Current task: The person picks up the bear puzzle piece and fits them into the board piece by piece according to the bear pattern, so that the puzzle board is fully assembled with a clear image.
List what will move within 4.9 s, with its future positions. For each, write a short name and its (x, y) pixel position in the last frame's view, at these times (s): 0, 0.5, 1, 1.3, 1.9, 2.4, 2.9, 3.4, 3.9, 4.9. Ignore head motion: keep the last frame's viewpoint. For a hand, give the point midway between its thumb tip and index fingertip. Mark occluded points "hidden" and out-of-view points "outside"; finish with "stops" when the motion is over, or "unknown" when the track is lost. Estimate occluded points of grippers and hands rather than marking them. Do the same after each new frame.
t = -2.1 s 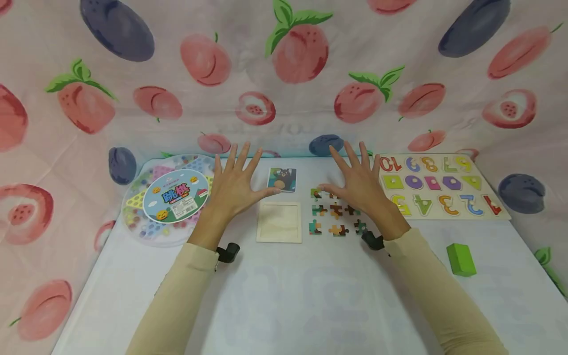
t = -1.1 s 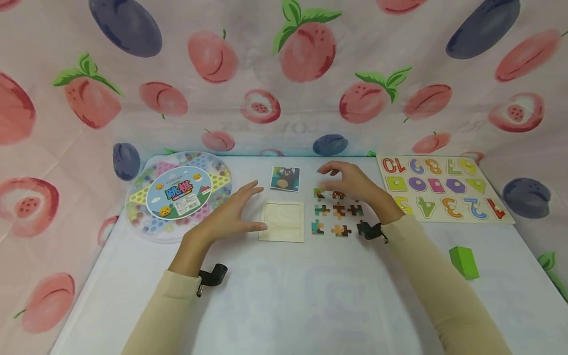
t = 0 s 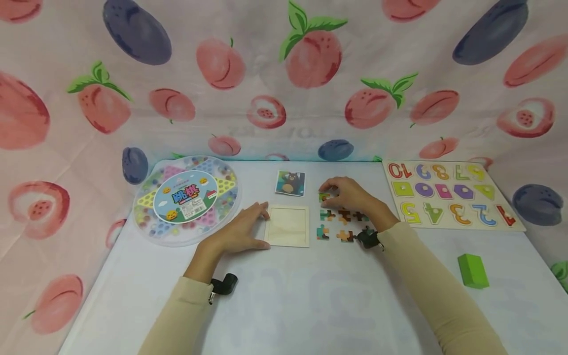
green corner puzzle piece: (324, 197) (324, 198) (322, 197) (316, 197) (297, 211) (283, 214) (276, 213) stops
right hand: (322, 198) (322, 201) (322, 201) (317, 199) (299, 209) (286, 215) (277, 213) (278, 214) (277, 214) (307, 193)

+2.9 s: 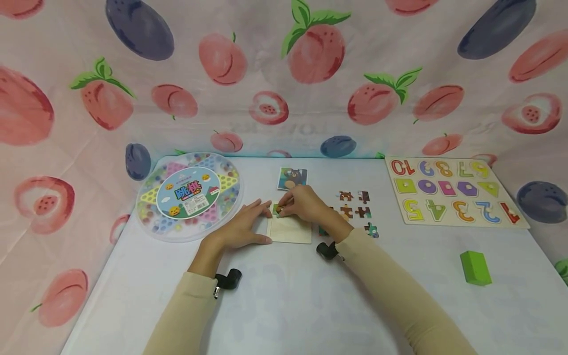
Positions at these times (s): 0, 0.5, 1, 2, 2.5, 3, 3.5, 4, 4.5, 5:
right hand: (280, 210) (280, 210) (280, 211) (310, 190) (347, 178) (348, 191) (346, 195) stops

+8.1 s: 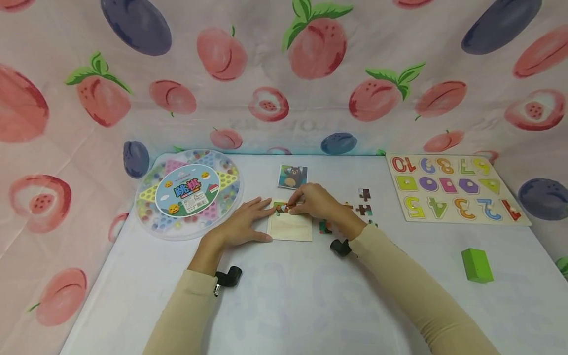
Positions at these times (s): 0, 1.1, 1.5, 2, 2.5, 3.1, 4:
right hand: (289, 209) (291, 209) (297, 202) (326, 182) (360, 174) (364, 188) (364, 194)

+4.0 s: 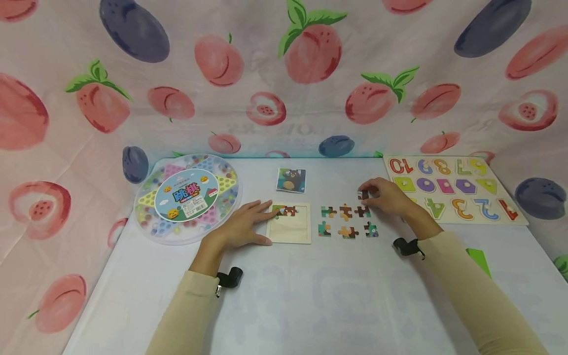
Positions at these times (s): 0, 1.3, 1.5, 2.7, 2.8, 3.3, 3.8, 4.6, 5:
dark corner puzzle piece: (364, 195) (348, 192) (336, 195) (303, 209) stops
right hand: (362, 196) (345, 194) (334, 196) (303, 209) (303, 210) stops

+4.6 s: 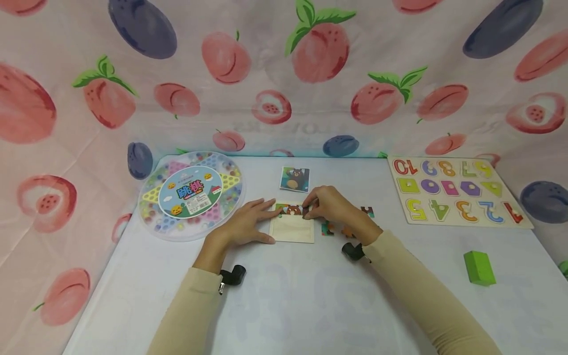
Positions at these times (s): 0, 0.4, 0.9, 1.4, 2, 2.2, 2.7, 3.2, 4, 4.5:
teal and brown edge puzzle piece: (331, 211) (331, 211) (331, 211) (331, 211) (331, 211) (331, 211) (331, 210) (330, 212) (311, 210) (299, 218)
right hand: (305, 213) (305, 213) (304, 213) (312, 205) (334, 204) (334, 208) (332, 212) (332, 211) (315, 208) (303, 217)

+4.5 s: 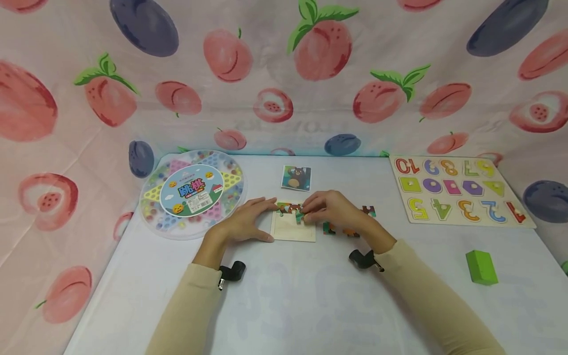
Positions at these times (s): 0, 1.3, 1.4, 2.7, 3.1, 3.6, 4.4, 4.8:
teal and brown edge puzzle piece: (301, 217) (281, 218) stops
right hand: (304, 216) (283, 221) (282, 220) (285, 219) (285, 220) (297, 208) (342, 195) (351, 203)

